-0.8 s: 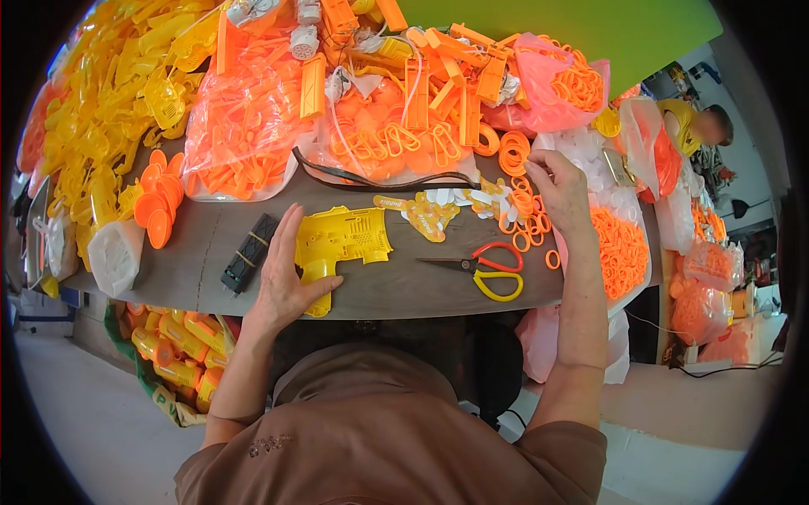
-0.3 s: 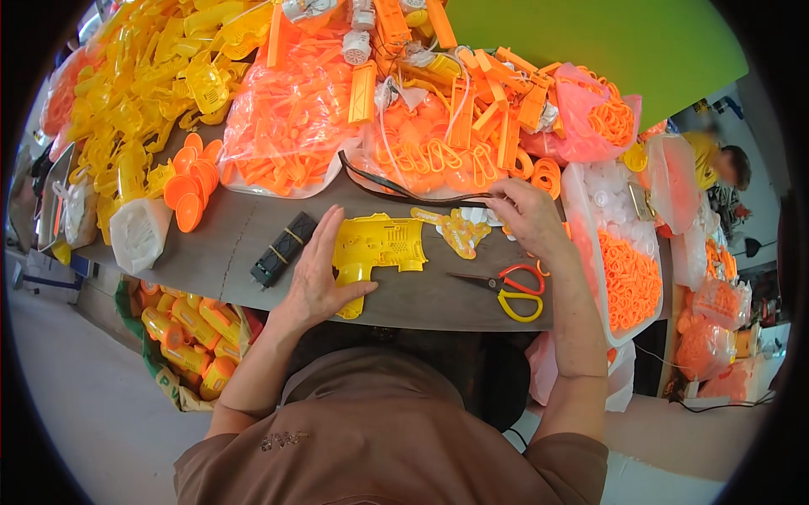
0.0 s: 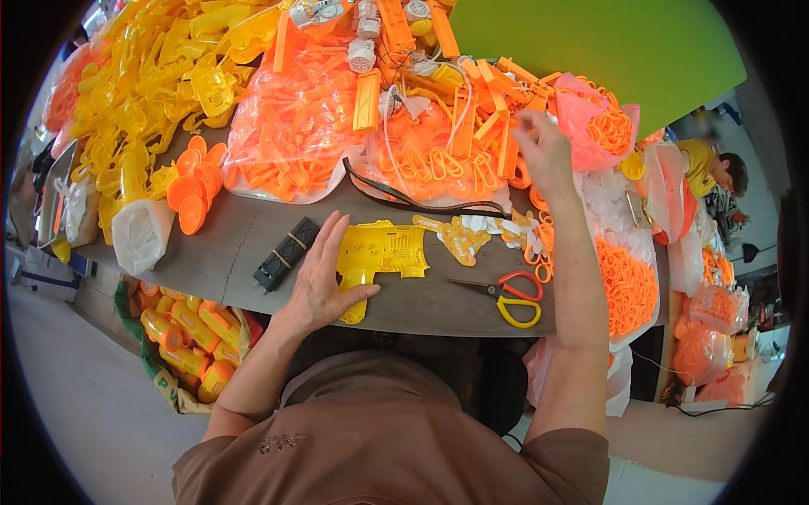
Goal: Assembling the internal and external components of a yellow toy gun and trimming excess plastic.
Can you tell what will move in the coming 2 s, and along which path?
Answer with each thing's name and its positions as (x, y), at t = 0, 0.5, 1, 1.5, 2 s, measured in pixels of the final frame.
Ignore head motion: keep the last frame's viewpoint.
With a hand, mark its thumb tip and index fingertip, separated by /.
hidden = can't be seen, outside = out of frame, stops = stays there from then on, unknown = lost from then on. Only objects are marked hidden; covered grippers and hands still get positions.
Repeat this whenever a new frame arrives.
orange battery housing with wired white motor: (533, 116) (533, 116) (537, 113) (584, 55) (481, 183)
left hand: (372, 290)/(343, 218) (371, 288)/(346, 220) (372, 286)/(348, 221) (369, 283)/(348, 223) (323, 201)/(391, 228)
right hand: (515, 131)/(519, 118) (560, 92)/(554, 86) (544, 95)/(559, 91) (584, 36)/(580, 29) (512, 130)/(475, 86)

